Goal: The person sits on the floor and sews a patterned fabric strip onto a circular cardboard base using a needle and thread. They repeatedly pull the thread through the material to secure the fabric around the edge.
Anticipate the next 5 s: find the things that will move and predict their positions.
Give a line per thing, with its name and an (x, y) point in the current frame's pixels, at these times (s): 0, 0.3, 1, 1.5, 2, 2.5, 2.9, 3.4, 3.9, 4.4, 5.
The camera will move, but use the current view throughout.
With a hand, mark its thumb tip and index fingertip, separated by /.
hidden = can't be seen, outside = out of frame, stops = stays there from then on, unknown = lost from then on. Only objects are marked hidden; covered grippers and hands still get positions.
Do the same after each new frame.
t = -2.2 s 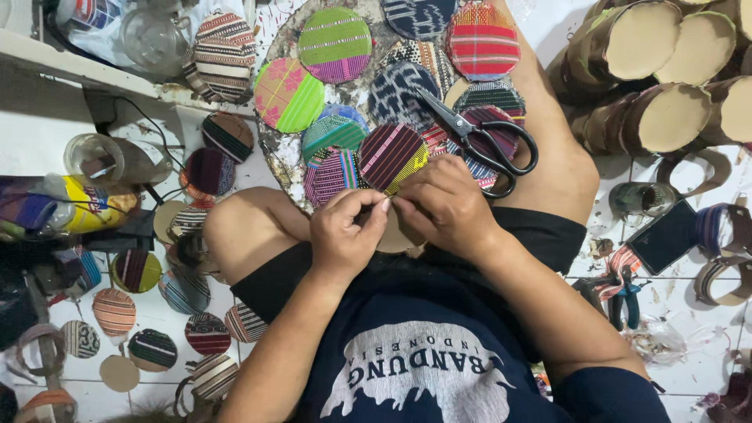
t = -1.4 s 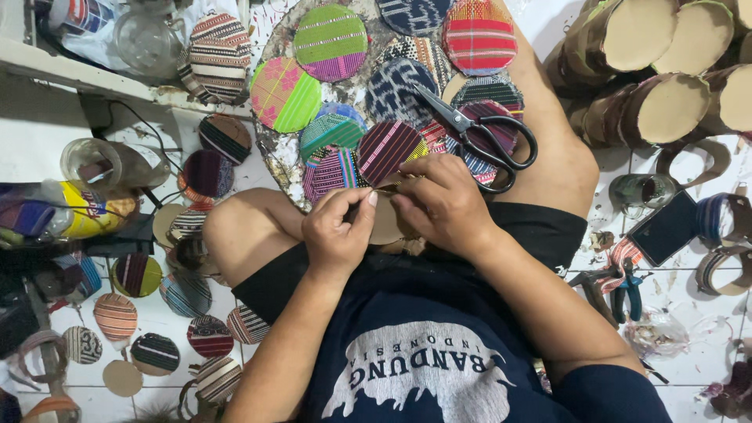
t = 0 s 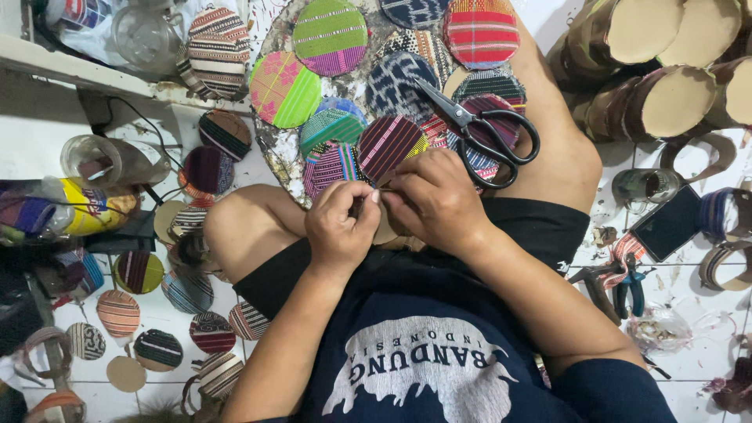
left hand: (372, 193)/(371, 192) (366, 191)/(364, 192) (374, 199)/(371, 182) (375, 195)/(376, 192) (377, 202)/(375, 203) (361, 197)/(357, 199) (369, 205)/(367, 186) (374, 200)/(374, 193) (374, 209)/(370, 208) (361, 200)/(354, 201) (367, 215)/(358, 219)
right hand: (386, 192)/(395, 186) (397, 190)/(403, 183) (390, 193)/(395, 191) (387, 196)/(395, 196) (383, 202)/(391, 199) (389, 197)/(396, 193) (387, 197)/(394, 197) (390, 199)/(400, 199) (386, 206)/(397, 202) (389, 199)/(393, 184) (396, 207)/(395, 204)

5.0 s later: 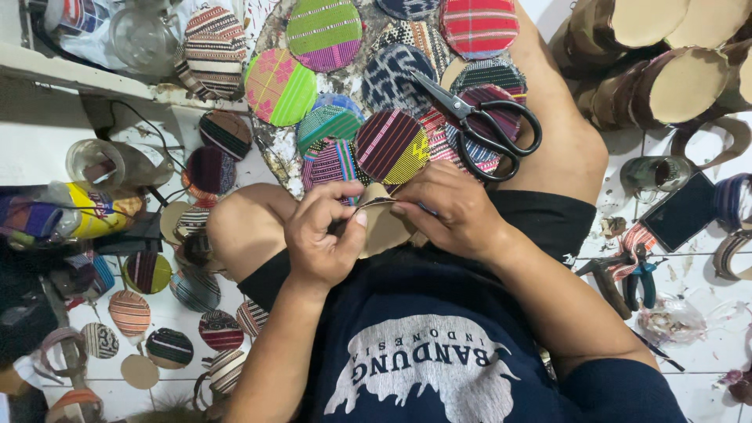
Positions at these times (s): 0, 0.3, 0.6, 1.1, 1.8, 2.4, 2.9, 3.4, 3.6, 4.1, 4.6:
round fabric-lined cardboard case with brown rim: (381, 223) (386, 222) (390, 230) (400, 253) (404, 260) (402, 251) (415, 272) (426, 270) (416, 256) (421, 282) (423, 283)
left hand: (364, 211)/(356, 216) (370, 216)/(359, 221) (376, 221)/(362, 226) (387, 237)/(376, 244) (396, 249)/(385, 252) (394, 252)/(386, 251) (408, 285)/(403, 285) (417, 288)/(412, 285) (409, 279)/(405, 272) (416, 298)/(412, 295) (418, 288)/(417, 260)
right hand: (394, 202)/(393, 200) (397, 209)/(392, 190) (398, 215)/(395, 203) (406, 233)/(406, 231) (408, 243)/(404, 239) (409, 251)/(408, 239) (418, 279)/(414, 273) (429, 278)/(426, 268) (420, 276)/(420, 256) (436, 306)/(430, 288) (443, 276)/(435, 263)

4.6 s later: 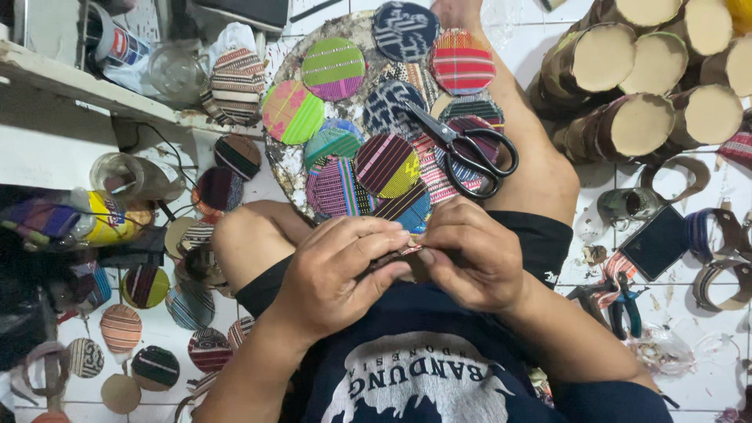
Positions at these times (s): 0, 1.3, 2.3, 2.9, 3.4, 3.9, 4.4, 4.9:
round fabric-lined cardboard case with brown rim: (408, 261) (401, 246) (393, 243) (393, 237) (393, 235) (385, 206) (389, 221) (388, 225)
left hand: (404, 266)/(403, 239) (391, 233)/(389, 219) (389, 223)/(387, 207) (386, 218)/(382, 210) (390, 213)/(389, 208) (385, 203)/(375, 186) (390, 220)/(388, 212) (385, 225)/(378, 214)
right hand: (425, 253)/(419, 245) (415, 224)/(408, 217) (405, 217)/(398, 206) (413, 217)/(399, 199) (401, 211)/(395, 201) (403, 201)/(399, 190) (396, 219)/(390, 209) (405, 216)/(397, 204)

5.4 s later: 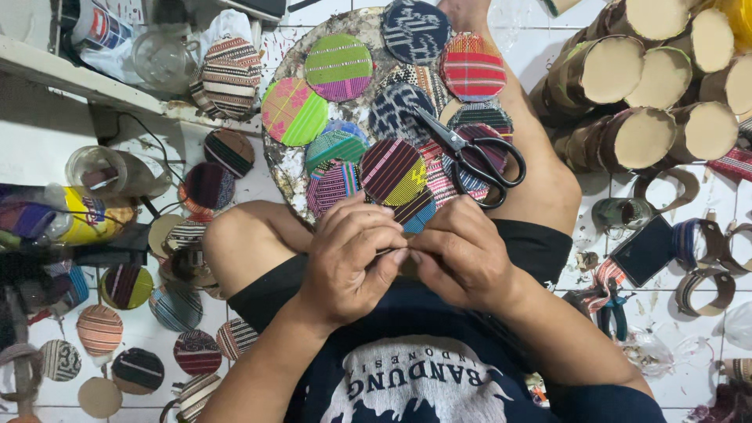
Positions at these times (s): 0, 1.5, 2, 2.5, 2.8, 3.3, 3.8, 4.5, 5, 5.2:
round fabric-lined cardboard case with brown rim: (407, 256) (382, 225) (385, 221) (329, 227) (326, 222) (331, 219) (322, 219) (332, 210) (382, 241) (387, 239)
maroon and yellow fabric-covered disc: (392, 172) (392, 172) (392, 172) (392, 172) (387, 171) (385, 170) (393, 166) (412, 181) (393, 213) (394, 214)
left hand: (407, 250)/(405, 243) (365, 231)/(354, 162) (343, 221)/(361, 178) (305, 233)/(299, 210) (300, 236)/(296, 219) (305, 230)/(308, 206) (299, 238)/(297, 208) (350, 242)/(309, 216) (364, 251)/(346, 215) (367, 234)/(372, 211)
right hand: (412, 249)/(409, 244) (443, 233)/(448, 189) (424, 217)/(422, 195) (446, 187)/(442, 174) (390, 219)/(403, 162) (396, 206)/(400, 174) (411, 188)/(408, 164) (431, 185)/(421, 174) (405, 224)/(399, 218) (404, 232)/(397, 229)

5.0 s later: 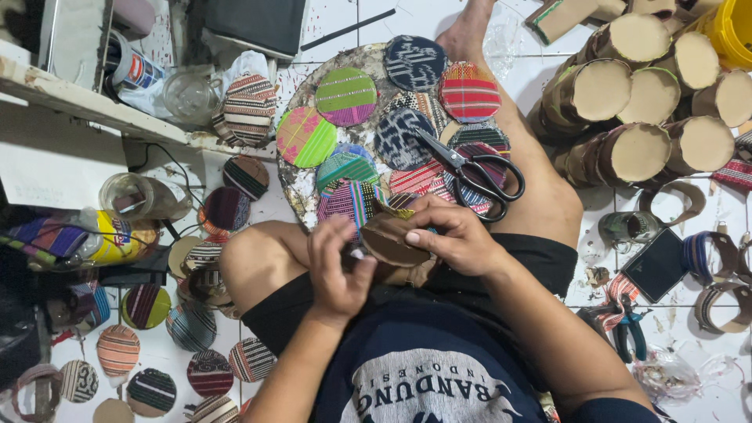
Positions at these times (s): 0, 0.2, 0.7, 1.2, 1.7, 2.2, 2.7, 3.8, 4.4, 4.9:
round fabric-lined cardboard case with brown rim: (388, 251) (392, 248) (397, 245) (403, 242) (404, 225) (408, 237) (405, 235) (400, 226) stops
maroon and yellow fabric-covered disc: (397, 223) (396, 223) (402, 216) (403, 207) (415, 159) (409, 202) (406, 203) (399, 190) (403, 188) (407, 189)
left hand: (370, 261)/(353, 228) (373, 244)/(378, 222) (400, 250)/(394, 228) (397, 240)/(394, 232) (402, 249)/(399, 248) (410, 245)/(408, 240) (403, 228)/(399, 225) (393, 219)/(391, 211) (396, 211)/(394, 209) (397, 208)/(392, 210)
right hand: (409, 235)/(404, 230) (408, 241)/(401, 239) (410, 239)/(404, 235) (417, 238)/(410, 231) (432, 196)/(418, 169) (427, 211)/(409, 211) (416, 226)/(407, 223) (413, 212)/(415, 213) stops

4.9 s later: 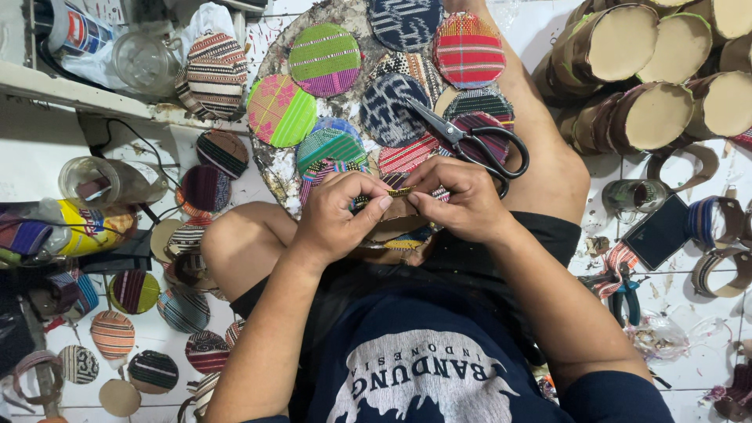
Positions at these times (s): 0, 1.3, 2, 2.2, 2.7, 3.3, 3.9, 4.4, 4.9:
round fabric-lined cardboard case with brown rim: (397, 215) (398, 221) (401, 237) (402, 241) (414, 199) (383, 206) (386, 220) stops
maroon and yellow fabric-covered disc: (398, 193) (398, 204) (400, 217) (396, 217) (386, 217) (391, 233) (381, 276) (384, 284) (383, 286)
left hand: (389, 199)/(383, 200) (390, 201)/(378, 189) (393, 221)/(386, 223) (392, 228)/(387, 225) (382, 255)/(384, 249) (361, 233)/(370, 220) (341, 258)/(364, 248) stops
right hand: (406, 197)/(412, 199) (402, 198)/(412, 202) (407, 220)/(403, 220) (408, 230)/(402, 223) (435, 209)/(431, 195) (406, 226)/(408, 190) (407, 276)/(404, 273) (410, 288)/(406, 283) (408, 295)/(404, 284)

